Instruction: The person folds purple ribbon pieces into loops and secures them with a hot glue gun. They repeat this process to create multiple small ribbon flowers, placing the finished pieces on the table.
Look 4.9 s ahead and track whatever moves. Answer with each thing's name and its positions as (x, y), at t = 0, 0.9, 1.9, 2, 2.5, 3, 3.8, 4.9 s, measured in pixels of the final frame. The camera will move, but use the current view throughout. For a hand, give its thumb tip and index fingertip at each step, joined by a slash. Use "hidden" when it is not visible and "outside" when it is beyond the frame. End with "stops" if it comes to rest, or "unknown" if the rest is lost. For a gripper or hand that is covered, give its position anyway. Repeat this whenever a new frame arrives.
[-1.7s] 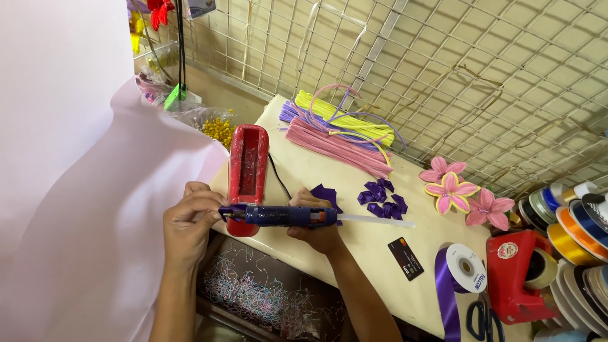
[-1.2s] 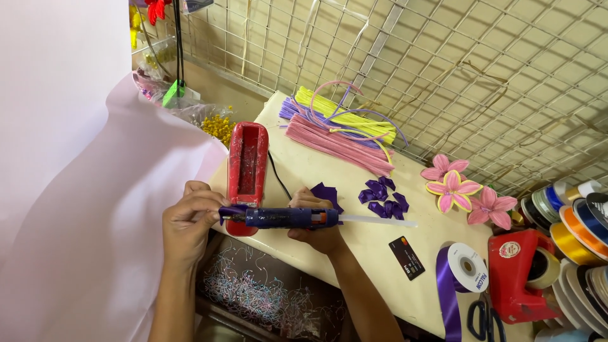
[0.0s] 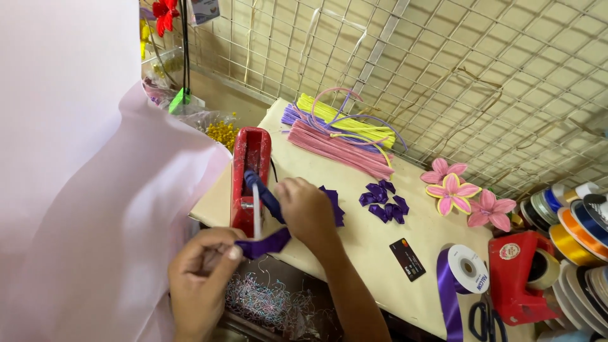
folded purple ribbon petal: (263, 245) (363, 294) (356, 269) (356, 267) (344, 263) (343, 254) (349, 237) (360, 233)
left hand: (239, 249)/(239, 246) (350, 288)/(350, 292) (343, 268)/(345, 266) (346, 268)/(345, 265) (338, 258)/(339, 255) (338, 247)/(339, 245) (352, 231)/(352, 229) (358, 242)/(355, 244)
right hand: (281, 186)/(281, 195) (354, 284)/(358, 284) (358, 276)/(353, 258) (354, 266)/(357, 265) (351, 257)/(347, 249) (348, 244)/(346, 243) (365, 236)/(366, 224) (363, 248)/(364, 245)

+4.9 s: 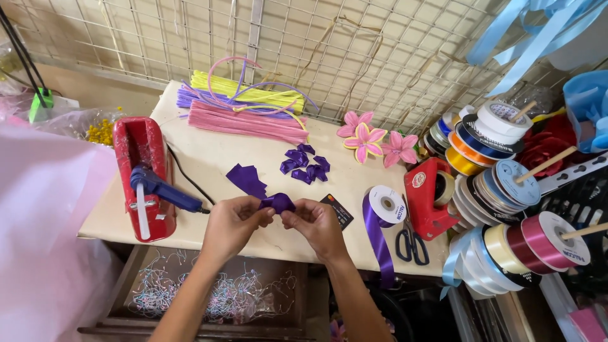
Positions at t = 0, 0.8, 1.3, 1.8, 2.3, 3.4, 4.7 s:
folded purple ribbon petal: (278, 202) (302, 176) stops
left hand: (272, 211)/(271, 214) (257, 223)/(257, 219) (254, 232)/(257, 228) (254, 231)/(257, 228) (254, 229)/(256, 228) (253, 229)/(256, 228) (249, 174)/(248, 172)
right hand: (279, 216)/(281, 213) (314, 168)/(310, 173) (246, 180)/(255, 181) (242, 181)/(258, 164) (252, 168)/(257, 164) (243, 170)/(249, 164) (258, 172)/(261, 170)

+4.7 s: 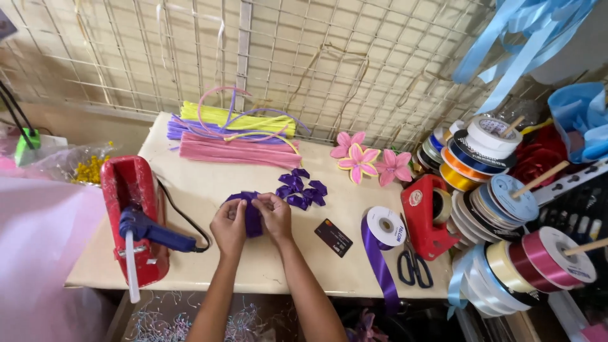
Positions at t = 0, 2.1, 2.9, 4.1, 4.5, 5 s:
purple ribbon piece: (252, 211) (250, 207) (251, 211) (261, 206) (271, 207) (284, 226)
left hand: (244, 203)/(242, 201) (237, 206)/(234, 195) (241, 207)/(241, 201) (252, 202)/(253, 192) (258, 208)/(257, 202) (267, 214)/(271, 209)
right hand: (252, 200)/(256, 198) outside (252, 204)/(253, 194) (267, 195)/(267, 194) (277, 195)/(277, 193) (293, 207)/(291, 204)

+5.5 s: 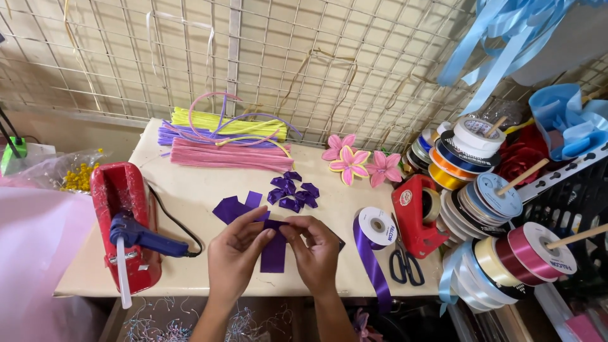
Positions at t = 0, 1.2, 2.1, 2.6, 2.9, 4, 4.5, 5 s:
purple ribbon piece: (274, 245) (288, 271) (277, 263) (280, 269) (282, 268) (288, 266) (285, 289) (288, 277)
left hand: (273, 234)/(267, 212) (271, 251)/(261, 211) (279, 252)/(280, 251) (283, 258)/(286, 254) (282, 259)/(288, 254) (290, 260)/(294, 248) (291, 267)/(297, 266) (286, 268)/(292, 269)
right hand: (284, 227)/(286, 223) (290, 254)/(280, 251) (286, 243)/(286, 239) (290, 246)/(291, 244) (292, 247)/(296, 244) (304, 246)/(310, 245) (300, 268)/(304, 265) (321, 259)/(321, 242)

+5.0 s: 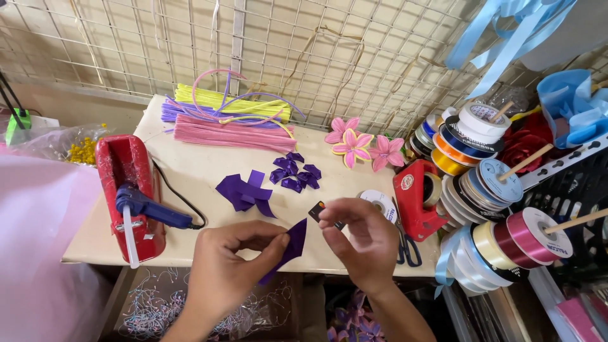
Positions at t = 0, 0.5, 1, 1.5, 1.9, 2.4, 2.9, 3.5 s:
purple ribbon piece: (289, 247) (285, 251) (278, 270) (267, 245) (275, 214) (302, 191) (275, 192) (210, 223)
left hand: (287, 239)/(293, 240) (285, 237)/(289, 238) (284, 244)/(293, 244) (278, 238)/(283, 236) (287, 226)/(282, 216) (275, 210)/(276, 213) (248, 216)/(247, 212) (205, 252)/(209, 247)
right hand: (321, 230)/(322, 213) (304, 229)/(308, 226) (294, 247)/(293, 238) (296, 250)/(292, 228) (297, 215)/(300, 213) (283, 214)/(281, 211) (257, 215)/(256, 211) (207, 214)/(195, 216)

